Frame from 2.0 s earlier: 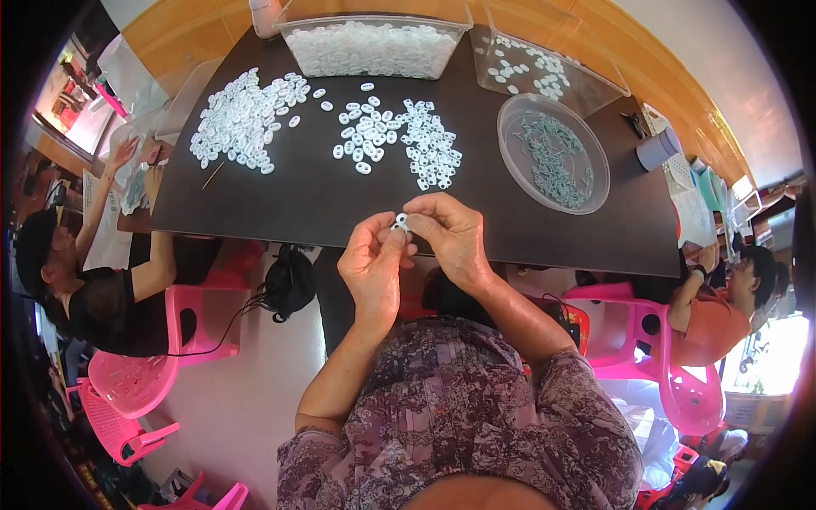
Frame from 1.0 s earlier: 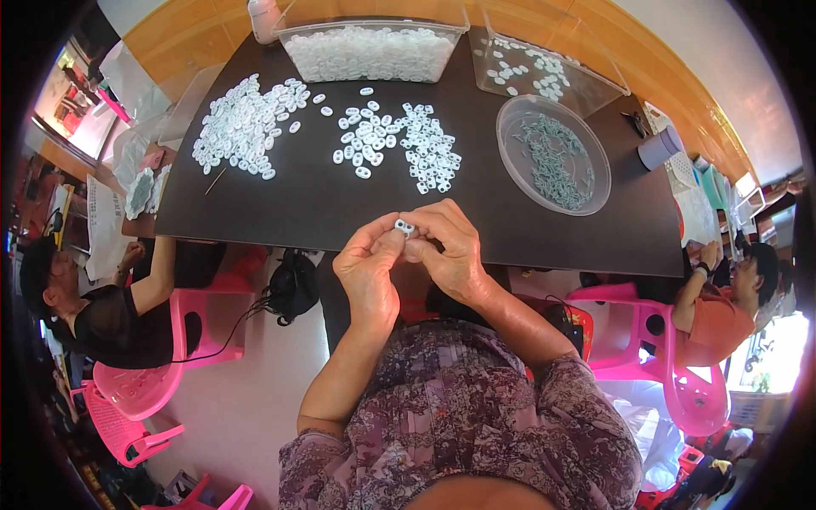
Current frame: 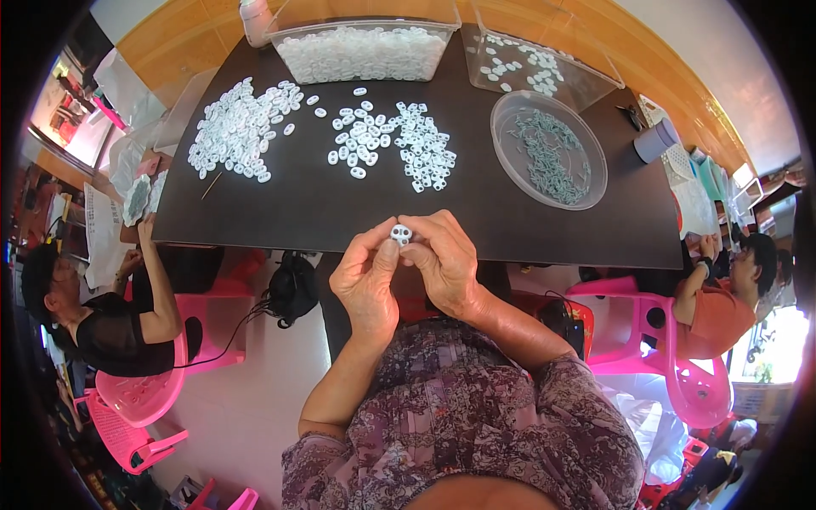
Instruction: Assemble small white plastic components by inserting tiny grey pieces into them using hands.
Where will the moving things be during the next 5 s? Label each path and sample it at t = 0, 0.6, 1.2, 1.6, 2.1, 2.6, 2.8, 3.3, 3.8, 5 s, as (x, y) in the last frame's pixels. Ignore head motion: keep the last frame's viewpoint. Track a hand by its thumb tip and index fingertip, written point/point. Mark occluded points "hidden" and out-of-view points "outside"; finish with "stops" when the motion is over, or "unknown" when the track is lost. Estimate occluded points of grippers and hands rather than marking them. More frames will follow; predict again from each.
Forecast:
white plastic assembly with grey insert: (400, 235) (398, 238) (410, 245) (411, 248) (418, 233) (564, 52) hidden hidden hidden hidden
left hand: (393, 241)/(391, 221) (391, 245)/(389, 229) (399, 252)/(402, 238) (402, 255)/(403, 243) (405, 241)/(407, 220) (373, 207)/(375, 198) (373, 203)/(375, 194) (357, 186)/(358, 177) (412, 191)/(406, 187) (426, 217)/(427, 216)
right hand: (406, 248)/(407, 220) (400, 251)/(406, 226) (407, 250)/(418, 230) (407, 251)/(417, 236) (427, 237)/(429, 223) (561, 53)/(565, 47) (558, 24)/(563, 18) (581, 153)/(580, 145) (572, 204)/(574, 197) (518, 151)/(519, 151)

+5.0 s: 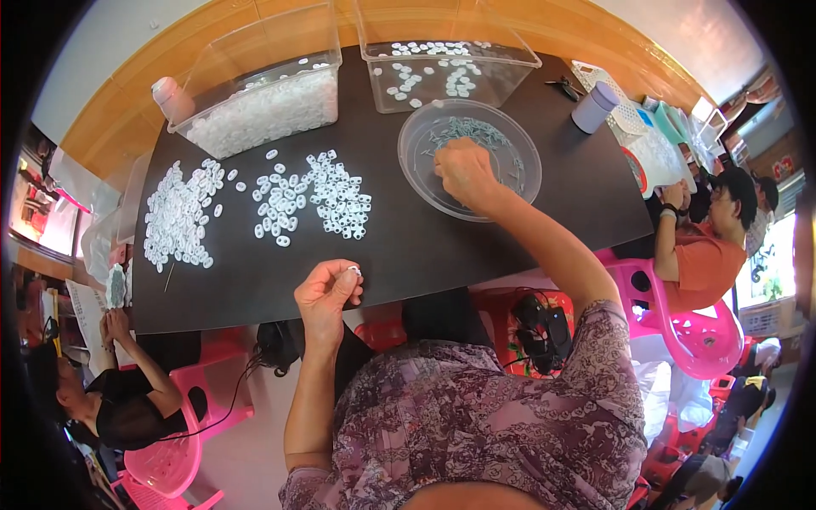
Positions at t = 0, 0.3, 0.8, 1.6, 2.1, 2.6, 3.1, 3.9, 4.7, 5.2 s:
white plastic base piece: (356, 272) (358, 270) (350, 262) (347, 285) (348, 289) (338, 284) (335, 288) (275, 292) (317, 268) (338, 269)
tiny grey pin: hidden hidden hidden (358, 281) (352, 281) (347, 280) (320, 283) (280, 287) (325, 263) (347, 264)
white oval plastic cap: (283, 241) (283, 241) (283, 241) (283, 241) (283, 241) (283, 241) (283, 241) hidden (345, 263) (364, 255)
left hand: (352, 269)/(354, 267) (355, 269)/(357, 266) (349, 263)/(352, 261) (349, 287)/(351, 282) (350, 290)/(349, 286) (338, 286)/(339, 280) (335, 289)/(338, 286) (272, 295)/(274, 288) (316, 270)/(318, 264) (336, 273)/(336, 264)
right hand: (441, 168)/(442, 167) (441, 167)/(442, 165) (417, 217)/(417, 207) (365, 285)/(361, 270) (359, 288)/(356, 277) (353, 281)/(350, 275) (349, 280)/(348, 279) (292, 245)/(292, 243) (348, 265)/(340, 256) (371, 254)/(363, 241)

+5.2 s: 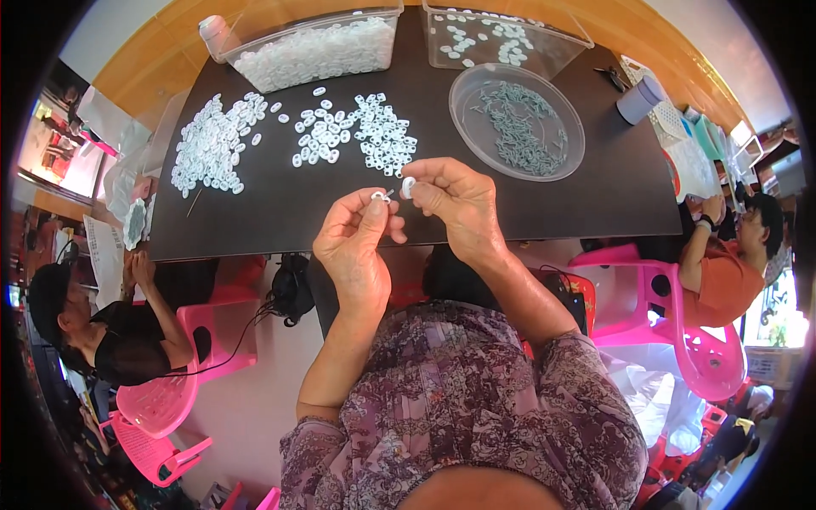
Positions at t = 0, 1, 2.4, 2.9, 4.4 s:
white plastic base piece: (380, 196) (377, 215) (386, 217) (390, 219) (371, 238)
tiny grey pin: (390, 193) (385, 209) hidden hidden hidden
white oval plastic cap: (408, 187) (389, 200) (385, 215) (386, 216) (366, 237)
left hand: (378, 199)/(379, 192) (378, 216)/(377, 204) (378, 217)/(382, 208) (377, 216)/(378, 205) (355, 243)/(362, 229)
right hand: (415, 187)/(409, 174) (401, 197)/(392, 187) (400, 218)/(389, 204) (394, 227)/(389, 203) (371, 248)/(374, 226)

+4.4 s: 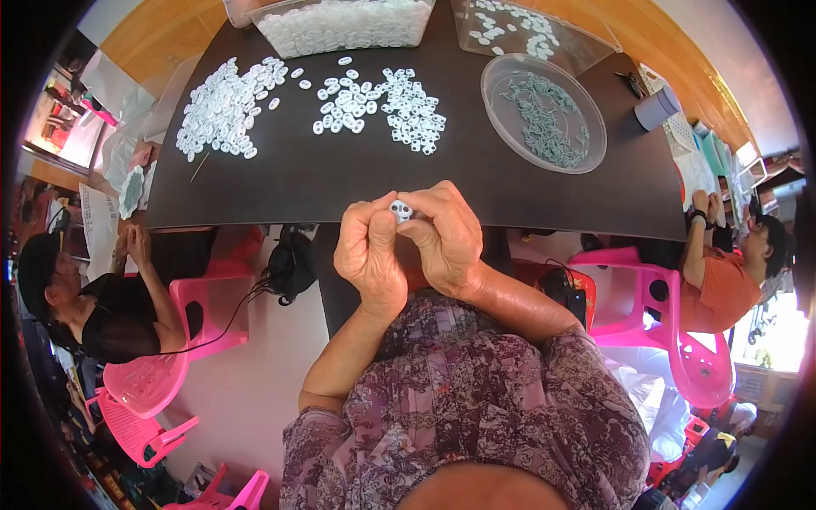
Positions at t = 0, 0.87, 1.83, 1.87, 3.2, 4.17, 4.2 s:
white plastic base piece: (402, 212) (396, 226) (393, 231) (393, 231) (425, 165) hidden hidden
white oval plastic cap: (400, 209) (395, 224) (392, 230) (392, 230) (425, 165) hidden hidden
left hand: (386, 215)/(392, 202) (386, 231)/(388, 216) (378, 236)/(381, 222) (379, 237)/(380, 222) (374, 201)/(367, 182) (387, 152)/(396, 139) (388, 151)/(396, 139)
right hand: (399, 223)/(408, 199) (398, 229)/(402, 208) (381, 243)/(395, 214) (380, 242)/(395, 214) (437, 165)/(439, 152) (428, 124)/(425, 118) (430, 127)/(428, 121)

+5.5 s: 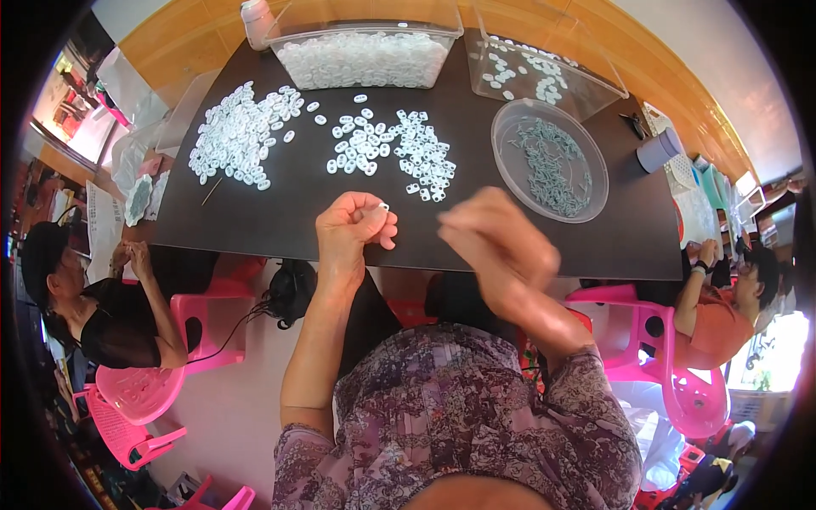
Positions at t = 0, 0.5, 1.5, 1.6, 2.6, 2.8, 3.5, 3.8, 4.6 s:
white plastic base piece: (384, 207) (395, 214) (401, 213) (402, 213) (400, 229) (401, 236) (396, 241) (399, 244) (392, 239)
left hand: (383, 206)/(384, 203) (395, 214)/(395, 212) (402, 214)/(400, 208) (403, 213)/(401, 207) (402, 231)/(406, 222) (401, 237)/(405, 227) (399, 244)/(400, 234) stops
right hand: (456, 243)/(456, 235) outside (497, 151)/(496, 151) (501, 153)/(500, 152) (426, 234)/(425, 219) (418, 237)/(417, 223) (411, 240)/(410, 229) (409, 242)/(409, 231) (406, 238)/(403, 232)

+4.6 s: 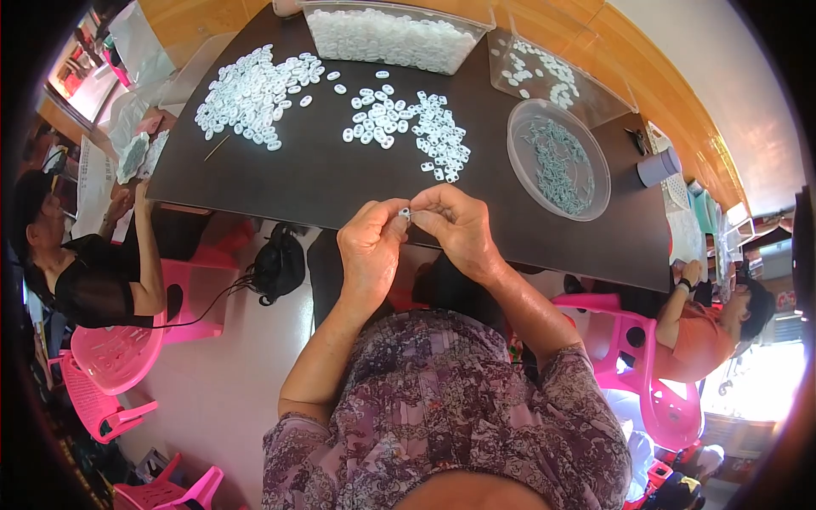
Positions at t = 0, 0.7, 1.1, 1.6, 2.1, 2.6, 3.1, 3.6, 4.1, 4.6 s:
white plastic base piece: (404, 213) (380, 197) (376, 195) (371, 191) (388, 202) (387, 207) (387, 210) (393, 210) (395, 207) (404, 208)
tiny grey pin: (412, 212) (390, 195) (386, 193) (381, 189) (397, 198) (395, 203) hidden hidden hidden hidden
white oval plastic cap: hidden hidden hidden (396, 168) (406, 191) (403, 197) (399, 202) stops
left hand: (406, 221)/(409, 207) (382, 202)/(385, 191) unknown
right hand: (418, 214)/(416, 207) (404, 178)/(403, 174) (385, 136)/(389, 132) (402, 168)/(399, 174) (415, 191)/(413, 197) (411, 197)/(410, 203) (407, 203)/(407, 209) (406, 206)/(405, 211) (406, 211)/(403, 202) (408, 219)/(408, 195)

